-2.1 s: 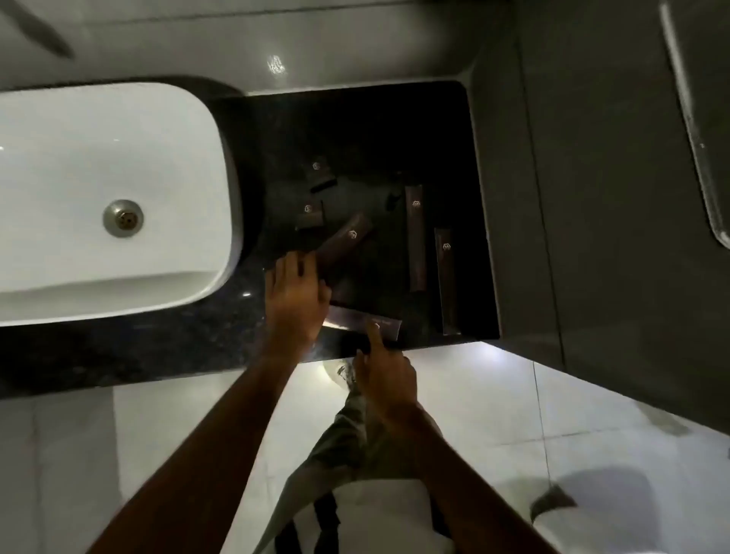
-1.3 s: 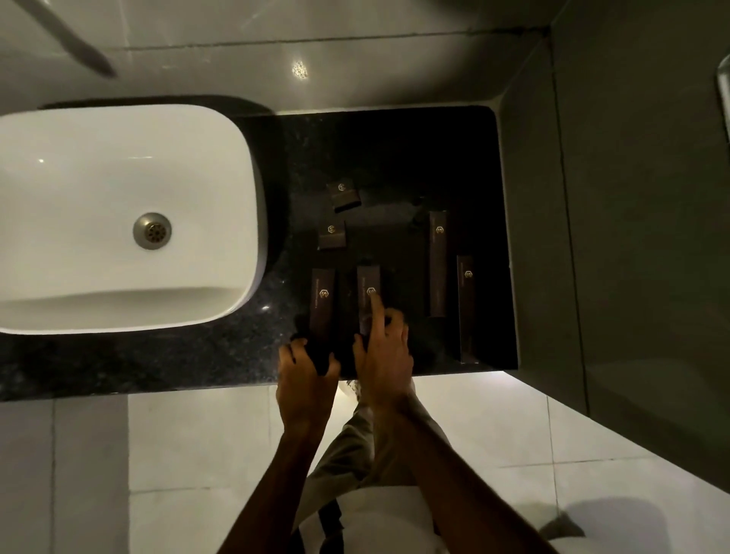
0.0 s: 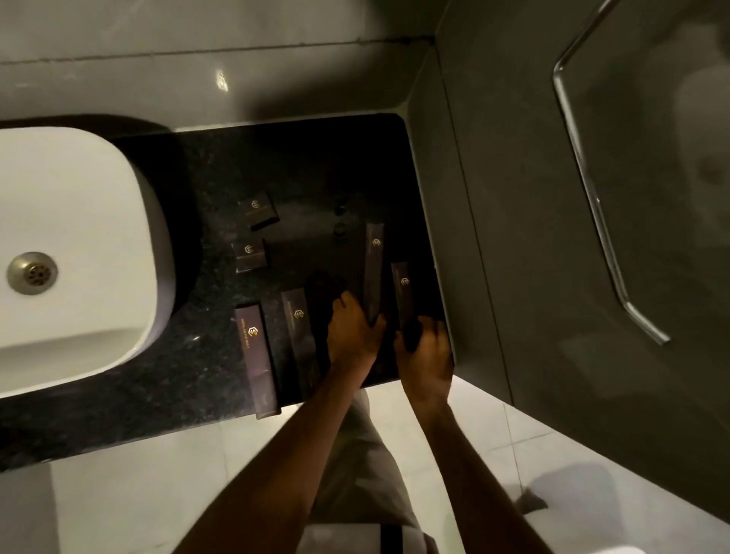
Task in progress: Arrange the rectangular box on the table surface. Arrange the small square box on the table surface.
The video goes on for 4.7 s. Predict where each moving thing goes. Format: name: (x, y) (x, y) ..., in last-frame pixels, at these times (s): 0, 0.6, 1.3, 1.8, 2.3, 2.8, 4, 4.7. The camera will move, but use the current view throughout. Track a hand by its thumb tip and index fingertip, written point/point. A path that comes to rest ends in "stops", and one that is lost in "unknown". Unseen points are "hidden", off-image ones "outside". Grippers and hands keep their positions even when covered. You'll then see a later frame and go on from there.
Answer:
slim long brown box: (373, 272) (371, 334) (359, 325) stops
slim long brown box: (405, 306) (399, 331) (388, 335) stops
small square brown box: (258, 210) (258, 210) (258, 210) (258, 210) (258, 210) (258, 210) (287, 236) (285, 238)
tiny dark bottle: (340, 232) (340, 232) (335, 239) (350, 242) (354, 240) hidden hidden hidden
tiny dark bottle: (340, 209) (340, 209) (343, 205) (370, 225) (375, 238) hidden hidden hidden
left hand: (384, 312)/(356, 301) (397, 370)/(362, 362) (343, 255)/(324, 228) (357, 246)/(347, 230) (365, 250)/(351, 229) (251, 282)/(228, 236) (251, 267)/(237, 231) (251, 267)/(238, 232)
right hand: (400, 329)/(415, 321) (393, 359)/(412, 344) (354, 215)/(346, 181) (369, 231)/(373, 214) (374, 250)/(383, 216) (276, 224)/(256, 176) (297, 254)/(292, 222) (296, 256)/(290, 224)

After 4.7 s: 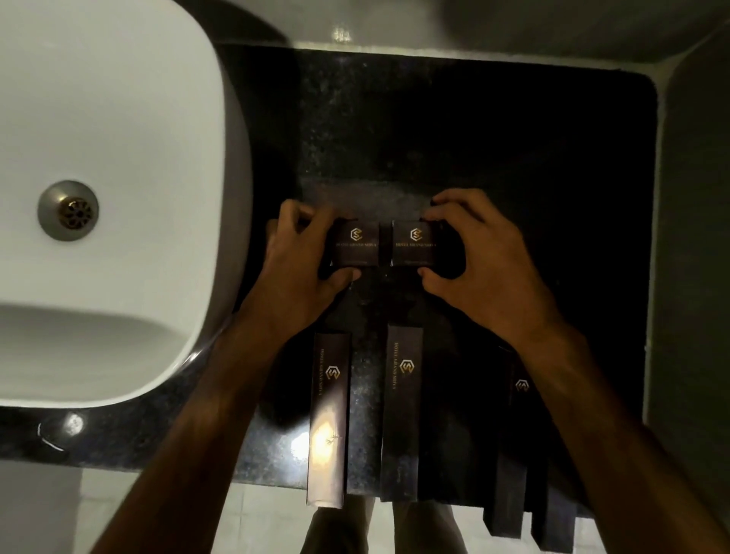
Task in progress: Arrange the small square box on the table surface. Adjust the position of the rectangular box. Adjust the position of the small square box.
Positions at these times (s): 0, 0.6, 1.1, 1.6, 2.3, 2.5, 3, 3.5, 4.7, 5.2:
long brown rectangular box: (328, 418) (328, 418) (354, 399) (355, 401) (356, 402) (355, 401) (360, 395) stops
long brown rectangular box: (401, 412) (401, 408) (410, 396) stops
tiny dark bottle: hidden hidden (562, 287) (562, 287) (562, 287) (562, 287) (562, 287) hidden (580, 278) (578, 273)
left hand: (354, 275)/(348, 217) (327, 435)/(316, 366) (357, 457)/(346, 373) (355, 459)/(347, 377) (352, 459)/(345, 377) (353, 458)/(344, 377) (356, 434)/(335, 355) (364, 271)/(361, 203) (531, 292)/(524, 255) (536, 287)/(526, 253)
right hand: (424, 275)/(429, 222) (385, 449)/(403, 368) (407, 455)/(425, 377) (409, 454)/(425, 375) (405, 457)/(428, 382) (406, 455)/(428, 381) (420, 423)/(455, 345) (416, 274)/(428, 222) (558, 288)/(579, 264) (558, 285)/(577, 261)

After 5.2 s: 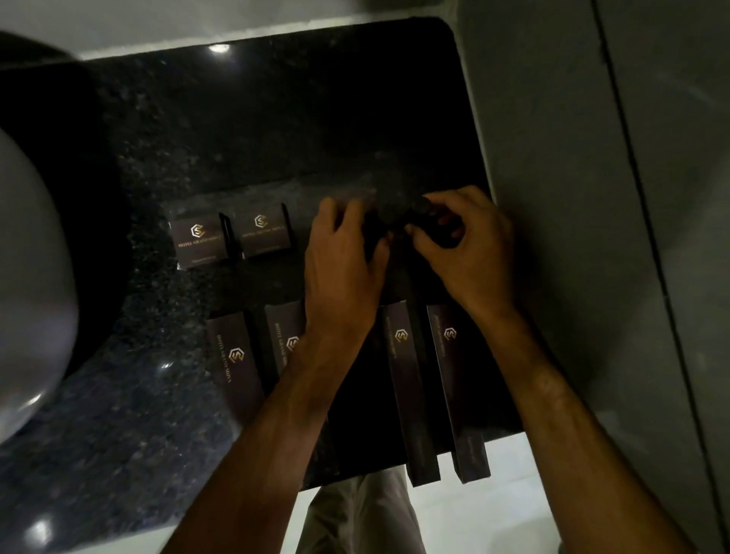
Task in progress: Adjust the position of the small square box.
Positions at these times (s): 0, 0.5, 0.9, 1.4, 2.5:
slim long brown box: (411, 392) (407, 388) (404, 371) (402, 361) (404, 360)
slim long brown box: (459, 392) (458, 388) (446, 360) stops
left hand: (389, 238)/(372, 209) (432, 432)/(406, 345) (421, 436)/(398, 352) (420, 428)/(399, 346) (422, 424)/(403, 344)
right hand: (414, 231)/(423, 204) (470, 411)/(474, 362) (458, 405)/(461, 339) (462, 403)/(466, 339) (459, 405)/(467, 334)

